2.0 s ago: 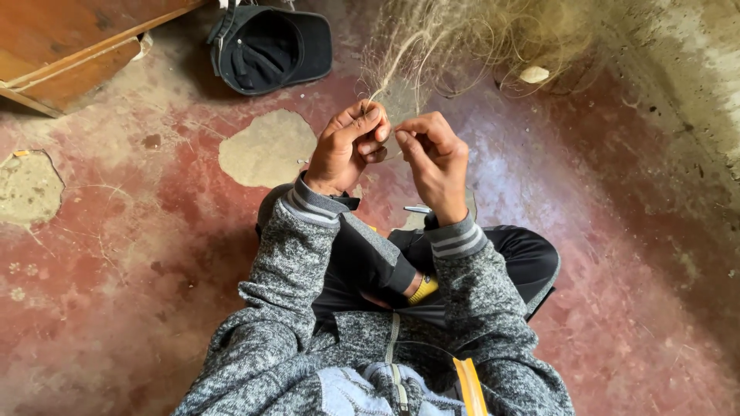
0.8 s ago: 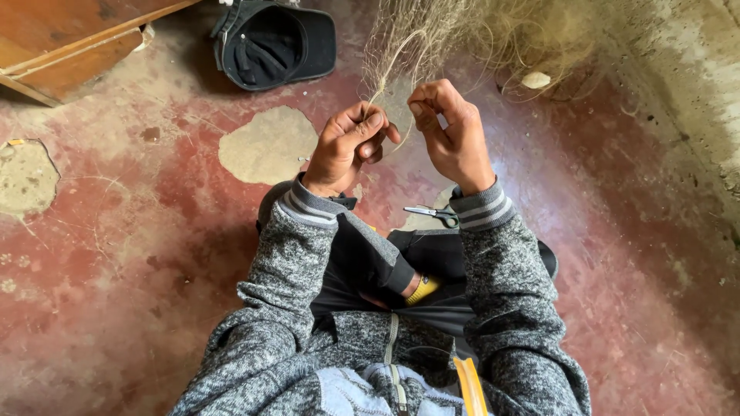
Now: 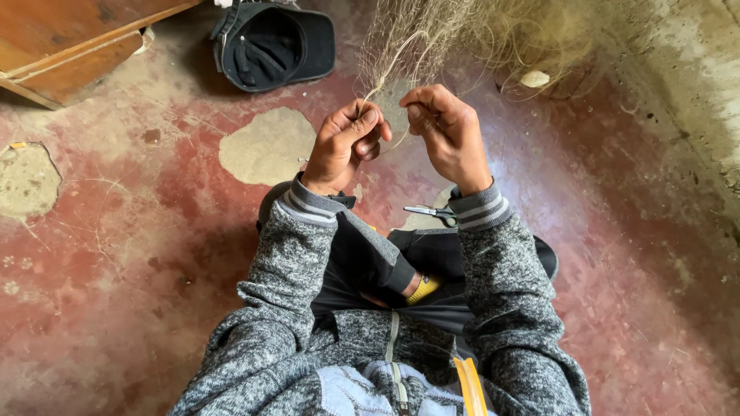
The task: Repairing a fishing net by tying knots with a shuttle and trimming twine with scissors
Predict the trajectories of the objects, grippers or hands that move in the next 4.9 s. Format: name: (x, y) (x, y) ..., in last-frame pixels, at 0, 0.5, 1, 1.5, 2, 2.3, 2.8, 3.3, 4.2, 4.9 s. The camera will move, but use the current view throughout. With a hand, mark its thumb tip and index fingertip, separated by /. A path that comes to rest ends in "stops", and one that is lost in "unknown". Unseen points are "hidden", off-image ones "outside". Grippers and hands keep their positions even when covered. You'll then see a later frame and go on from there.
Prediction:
black and green scissors: (436, 213) (436, 213) (436, 213) (436, 213) (436, 213) (436, 213) (436, 213) (418, 211) hidden hidden
yellow netting shuttle: (469, 387) (469, 387) (469, 387) (469, 387) (469, 387) (469, 387) (469, 387) (469, 387) (469, 387) (481, 358)
left hand: (374, 111)/(379, 120) (372, 110)/(377, 119) (368, 110)/(373, 119) (374, 113)/(378, 121) (373, 115)/(378, 124) (371, 114)/(376, 123) (368, 114)/(372, 122) (360, 108)/(364, 115) stops
right hand: (411, 107)/(403, 104) (416, 121)/(413, 105) (399, 131)/(397, 125) (423, 115)/(419, 124) (418, 108)/(414, 115) (421, 109)/(417, 116) (433, 207)/(435, 194) (423, 207)/(424, 204) (401, 212)/(411, 213) (481, 339)/(492, 341)

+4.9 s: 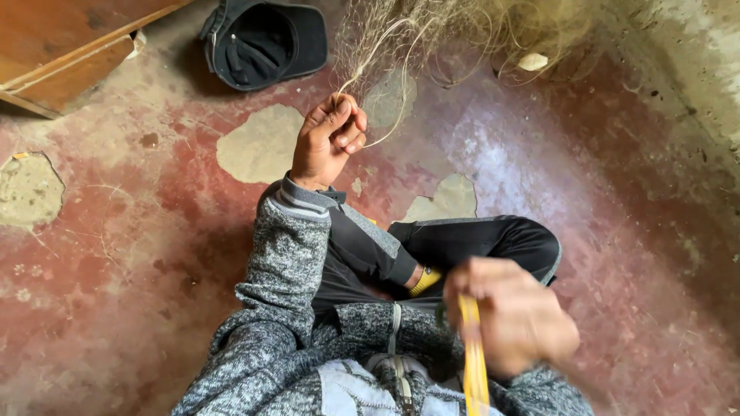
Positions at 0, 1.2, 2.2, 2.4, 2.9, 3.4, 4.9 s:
pale fishing net with twine: (428, 32) (442, 14) (431, 16) stops
black and green scissors: hidden hidden (331, 167) (329, 170) (336, 168) (319, 167) (290, 206)
yellow netting shuttle: (473, 352) (407, 181) stops
left hand: (347, 105)/(351, 114) (363, 110)/(367, 118) (361, 116)/(366, 123) (364, 118)/(369, 126) (366, 123)/(371, 129) stops
right hand: (468, 334)/(482, 336) (430, 230)/(413, 179) (363, 220)/(357, 179) (360, 217)/(355, 172) (359, 214)/(356, 166) stops

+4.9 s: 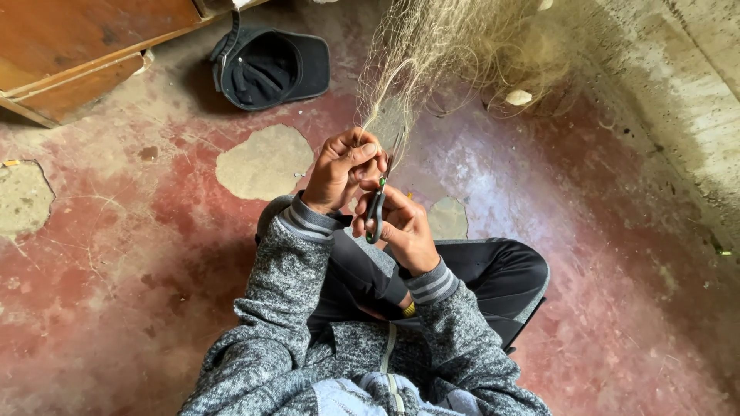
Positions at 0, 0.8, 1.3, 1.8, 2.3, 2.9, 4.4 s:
pale fishing net with twine: (439, 50) (442, 56) (439, 58) (438, 59) (448, 65) (453, 65) (457, 66)
black and green scissors: (380, 191) (412, 223) (411, 204) (410, 199) (418, 202) (417, 205) (396, 208)
left hand: (373, 144)/(377, 150) (370, 145)/(374, 151) (373, 147)/(377, 152) (379, 153)/(384, 141) (398, 159)/(400, 158) (391, 154)/(395, 154) (402, 162)/(403, 155)
right hand: (362, 225)/(361, 183) (401, 265)/(393, 217) (403, 250)/(386, 201) (403, 243)/(385, 192) (415, 247)/(397, 197) (416, 253)/(394, 200) (381, 241)/(392, 194)

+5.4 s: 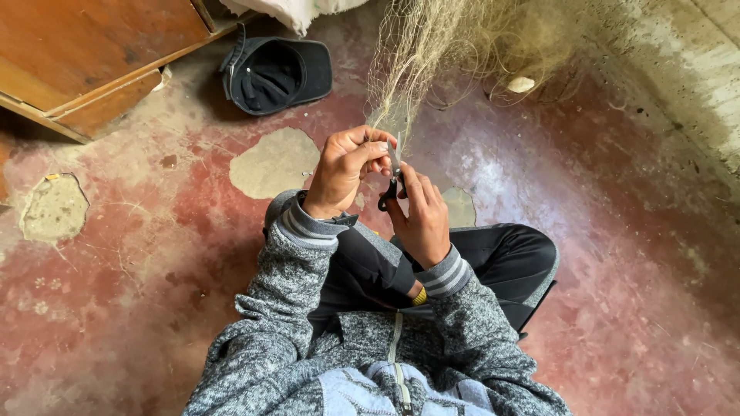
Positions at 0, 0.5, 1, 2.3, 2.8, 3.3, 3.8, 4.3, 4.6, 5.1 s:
pale fishing net with twine: (439, 49) (439, 48) (433, 51) (440, 49) (444, 47) (446, 47) (459, 52) (460, 53) stops
black and green scissors: (395, 177) (392, 177) (424, 183) (398, 177) (410, 175) (427, 181) (433, 160) (422, 164) stops
left hand: (387, 147)/(395, 142) (387, 146)/(393, 142) (371, 136)/(380, 132) (374, 139)/(386, 129) (384, 140)/(383, 130) (383, 135)/(377, 127) (389, 146)/(382, 136) (383, 148)/(379, 140) (384, 153)/(380, 144) (386, 156)/(382, 146)
right hand: (385, 192)/(401, 164) (383, 196)/(396, 167) (412, 200)/(428, 174) (390, 194)/(399, 163) (410, 192)/(414, 161) (423, 201)/(431, 170) (439, 173)/(443, 151) (430, 177)/(433, 153) (426, 181)/(432, 156) (424, 179)/(429, 151)

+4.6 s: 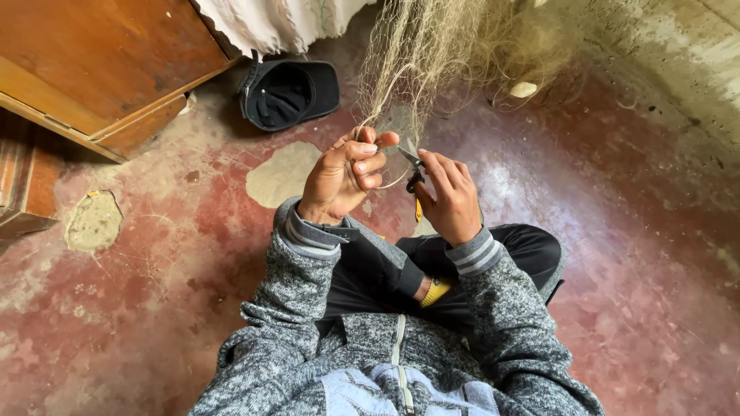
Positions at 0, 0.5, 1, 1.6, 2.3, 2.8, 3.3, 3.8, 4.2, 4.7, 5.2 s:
pale fishing net with twine: (439, 52) (440, 52) (442, 53) (441, 54) (432, 64) (400, 66) (338, 34) (325, 17) (330, 44) (347, 19) outside
black and green scissors: (416, 164) (414, 162) (415, 160) (415, 160) (518, 146) (517, 218) stops
left hand: (373, 149)/(369, 140) (374, 151)/(370, 142) (378, 151)/(374, 143) (378, 152)/(374, 144) (358, 138)/(362, 137) (320, 128)/(323, 131) (264, 111)/(271, 115) (235, 105)/(242, 109) (261, 101)/(265, 106) (269, 96)/(276, 102) (292, 104)/(298, 109)
right hand: (419, 177)/(421, 151) (416, 175)/(417, 147) (418, 174)/(419, 149) (415, 173)/(418, 150) (509, 175)/(524, 136) (533, 207)/(536, 189) (482, 190)/(482, 175) (443, 181)/(442, 172) (515, 137)/(515, 133) (427, 205)/(429, 189) (428, 205)/(427, 205)

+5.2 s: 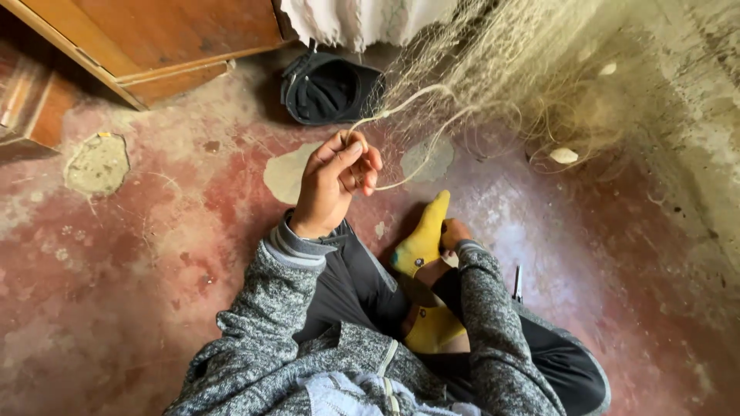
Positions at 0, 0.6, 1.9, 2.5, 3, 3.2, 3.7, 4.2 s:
pale fishing net with twine: (497, 72) (577, 108) (514, 194) (529, 172) (581, 183) (575, 182) (547, 169) (552, 122)
yellow netting shuttle: hidden (457, 209) (494, 211) (460, 215) (541, 257) (549, 259) (547, 268) (566, 232)
left hand: (358, 145)/(362, 150) (428, 161)/(440, 159) (403, 217)/(409, 218) (438, 247)/(442, 246) (499, 225)/(499, 229) (493, 211)/(493, 215) (458, 196)/(461, 199) (479, 155)/(494, 157)
right hand: (438, 239)/(437, 238) (458, 221)/(468, 201) (519, 220)/(495, 199) (482, 215)/(454, 206) (531, 247)/(524, 245) (542, 246)/(532, 242) (555, 249)/(540, 249) (583, 214)/(566, 210)

